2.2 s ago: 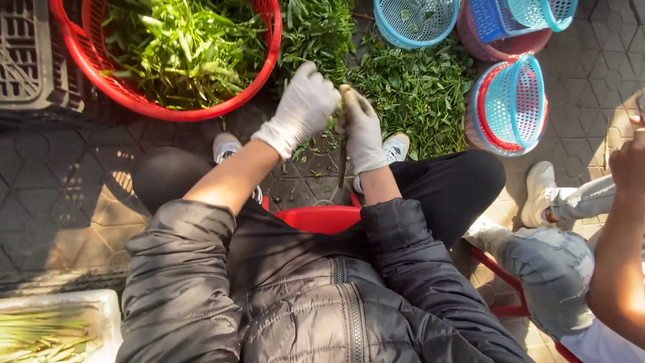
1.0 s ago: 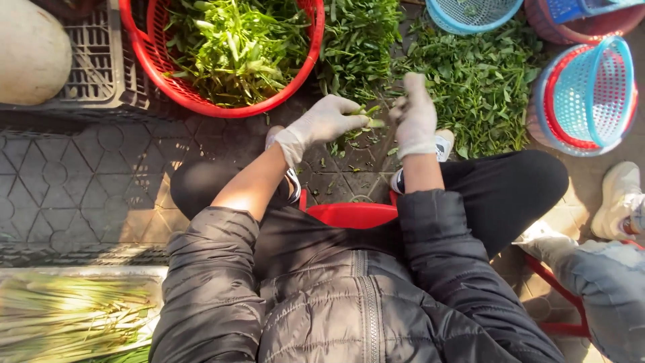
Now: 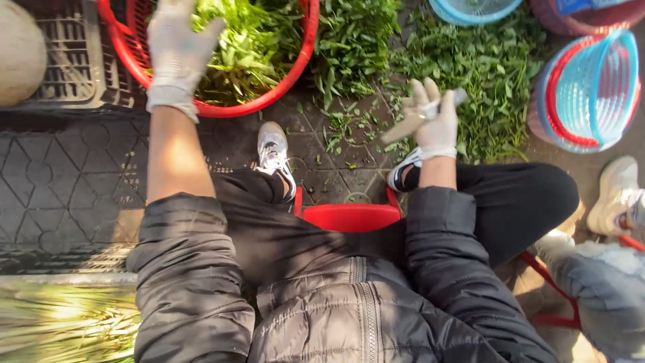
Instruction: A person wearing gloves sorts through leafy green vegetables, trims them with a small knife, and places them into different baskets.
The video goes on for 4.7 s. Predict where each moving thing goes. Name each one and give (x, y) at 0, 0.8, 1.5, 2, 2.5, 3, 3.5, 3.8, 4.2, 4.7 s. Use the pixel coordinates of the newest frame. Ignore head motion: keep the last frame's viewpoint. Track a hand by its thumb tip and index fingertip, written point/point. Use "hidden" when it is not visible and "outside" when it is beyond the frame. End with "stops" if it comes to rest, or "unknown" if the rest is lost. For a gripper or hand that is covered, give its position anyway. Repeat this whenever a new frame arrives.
small dark knife: (423, 117) (373, 98) (384, 100) (401, 98) (377, 135) (397, 113) (371, 126) (396, 112) (389, 105) (386, 107)
leafy green sprig: hidden hidden (354, 102) (356, 96) (346, 89) (344, 81) (346, 92) (346, 87) stops
left hand: (224, 25)/outside (224, 56)/(204, 22) (209, 71)/(186, 13) (349, 92)/(353, 71) (343, 86)/(332, 91) (341, 71)/(342, 80) (357, 89)/(353, 87) (351, 81)/(349, 84) (354, 82)/(357, 73) (349, 90)/(354, 65)
right hand: (452, 94)/(425, 84) (368, 102)/(369, 93) (369, 104)/(367, 101) (376, 97)/(372, 94) (376, 94)/(365, 89) (412, 80)/(394, 79) (372, 83)/(374, 69) (418, 71)/(402, 68) (374, 79)/(376, 74) (372, 78)/(375, 80)

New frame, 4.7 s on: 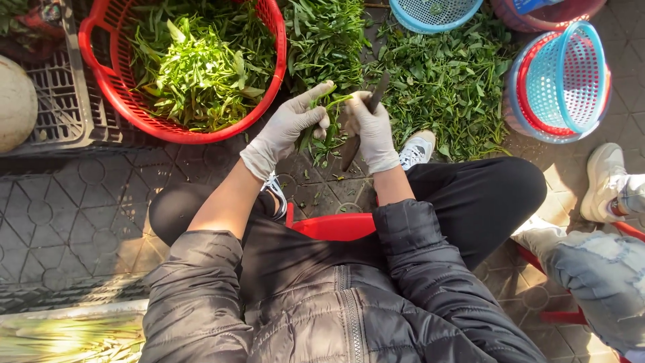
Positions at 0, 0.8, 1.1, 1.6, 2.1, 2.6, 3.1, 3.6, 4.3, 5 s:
small dark knife: (365, 121) (363, 141) (348, 138) (368, 107) (343, 140) (352, 121) (370, 129) (370, 128) (321, 122) (346, 130)
leafy green sprig: hidden hidden (336, 144) (344, 107) (330, 104) (322, 89) (329, 97) hidden hidden hidden
left hand: (325, 110)/(329, 85) (244, 91)/(230, 69) (270, 104)/(254, 69) (341, 102)/(334, 109) (327, 104)/(316, 112) (330, 97)/(321, 91) (325, 96)/(317, 112) (203, 80)/(178, 57) (265, 111)/(252, 87) (341, 87)/(347, 90)
right hand: (348, 95)/(352, 97) (359, 141)/(357, 139) (348, 145)/(352, 146) (349, 110)/(349, 105) (331, 99)/(330, 88) (358, 89)/(342, 81) (393, 77)/(381, 78) (377, 105)/(374, 99) (318, 84)/(323, 94) (319, 131)/(320, 126)

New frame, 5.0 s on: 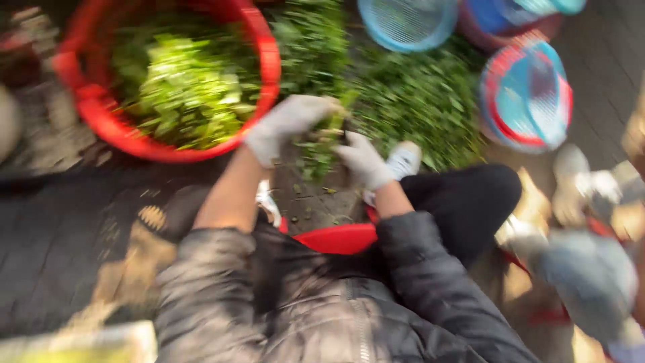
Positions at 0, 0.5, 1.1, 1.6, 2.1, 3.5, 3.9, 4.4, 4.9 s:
small dark knife: (345, 146) (367, 124) (343, 149) (327, 165) (351, 151) (311, 139) (309, 146) (314, 141) (331, 123)
leafy green sprig: (331, 131) (337, 71) hidden hidden hidden hidden hidden hidden hidden
left hand: (342, 106)/(346, 108) (333, 80)/(329, 77) (289, 86)/(292, 92) (245, 69)/(236, 47) (273, 76)/(266, 53) (252, 95)/(245, 74) (257, 104)/(254, 85) (235, 108)/(226, 92) (231, 105)/(231, 86)
right hand: (318, 148)/(319, 143) (364, 86)/(347, 91) (393, 103)/(401, 98) (336, 130)/(344, 136) (361, 133)/(366, 126) (311, 136)/(310, 130) (310, 140)/(310, 137) (313, 137)/(310, 135) (328, 151)/(328, 148)

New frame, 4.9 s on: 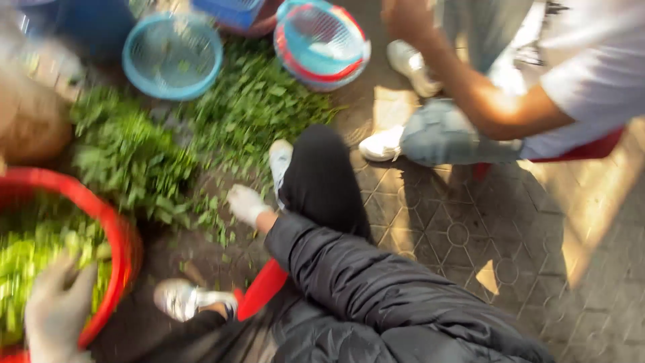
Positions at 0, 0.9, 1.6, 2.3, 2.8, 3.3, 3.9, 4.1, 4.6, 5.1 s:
small dark knife: (207, 192) (215, 153) (220, 152) (224, 151) (220, 160) (218, 171) (229, 183) (221, 175) (225, 176) (226, 189)
leafy green sprig: hidden hidden hidden hidden (188, 184) (183, 205) (168, 214) hidden hidden hidden
yellowish green sprig: hidden hidden hidden hidden hidden hidden hidden (82, 248) (177, 196) (149, 188)
left hand: (91, 270)/(76, 255) (169, 307)/(140, 287) (178, 253)/(151, 253) (170, 288)/(146, 272) (176, 225)/(155, 227) (177, 214)/(184, 210) (170, 231)/(149, 217) (100, 238)/(86, 233) (179, 200)/(171, 210) (169, 195)/(156, 205)
right hand: (235, 208)/(234, 206) (193, 151)/(207, 161) (258, 180)/(260, 174) (226, 161)/(228, 162) (200, 164)/(198, 166) (192, 171)/(186, 169) (203, 189)/(201, 187) (202, 186)/(196, 182) (199, 179)/(193, 173) (212, 160)/(195, 173)

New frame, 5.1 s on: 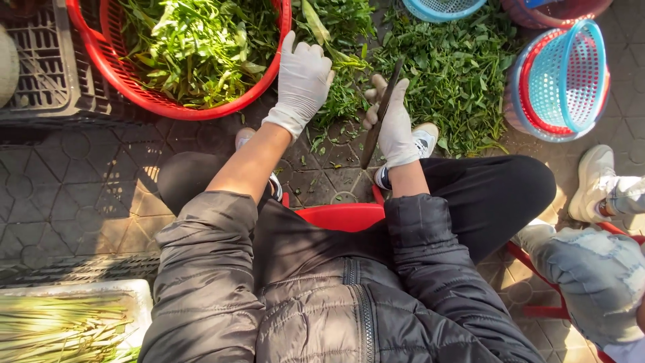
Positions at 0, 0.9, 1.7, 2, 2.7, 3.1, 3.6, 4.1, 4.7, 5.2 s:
small dark knife: (382, 113) (391, 106) (367, 141) (368, 103) (369, 115) (353, 142) (359, 126) (351, 144) (391, 125) (360, 94)
yellowish green sprig: (331, 48) (365, 61) hidden hidden hidden hidden hidden hidden hidden hidden
leafy green sprig: hidden hidden hidden hidden hidden (332, 121) (329, 115) (314, 109) (282, 69) hidden
left hand: (335, 70)/(320, 67) (323, 84)/(322, 103) (222, 58)/(205, 38) (238, 69)/(223, 48) (277, 86)/(271, 54) (288, 93)/(280, 59) (323, 123)/(314, 113) (304, 117)/(308, 117) (277, 69)/(268, 73) (166, 41)/(149, 12)
right hand: (406, 81)/(372, 75) (388, 76)/(368, 81) (375, 113)/(381, 108) (359, 103)/(358, 108) (356, 115)/(354, 121) (346, 117)/(343, 124) (342, 108)/(345, 109) (337, 103)/(336, 86) (422, 86)/(405, 91) (356, 100)/(356, 104)

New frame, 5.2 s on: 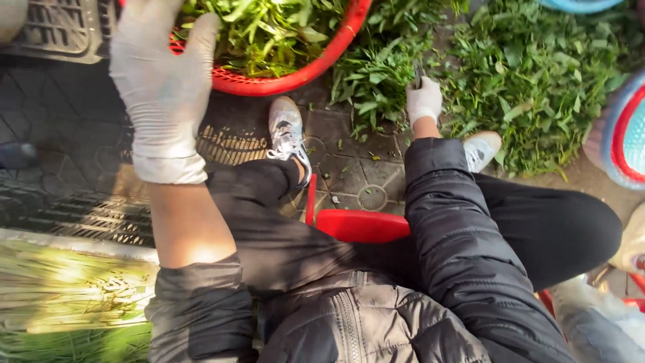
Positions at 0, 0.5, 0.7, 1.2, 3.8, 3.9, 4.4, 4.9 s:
small dark knife: (418, 79) (449, 101) (463, 116) (412, 151) (404, 123) (412, 121) (426, 152) (423, 154)
leafy green sprig: (395, 81) (402, 94) (411, 98) (404, 112) hidden hidden hidden hidden
leafy green sprig: hidden hidden hidden hidden (377, 116) (380, 115) (397, 109) (396, 135)
left hand: (209, 19)/outside (381, 58)/(365, 67) (405, 105)/(400, 93) (405, 106)/(385, 110) (339, 69)/(307, 60) (360, 66)/(338, 61) (396, 102)/(379, 111) (417, 102)/(422, 115)
right hand: (411, 85)/(410, 89) (425, 89)/(424, 87) (438, 92)/(446, 85) (425, 99)/(419, 95) (393, 120)/(396, 124) (395, 118)/(396, 119) (454, 106)/(417, 89) (473, 100)/(436, 89)

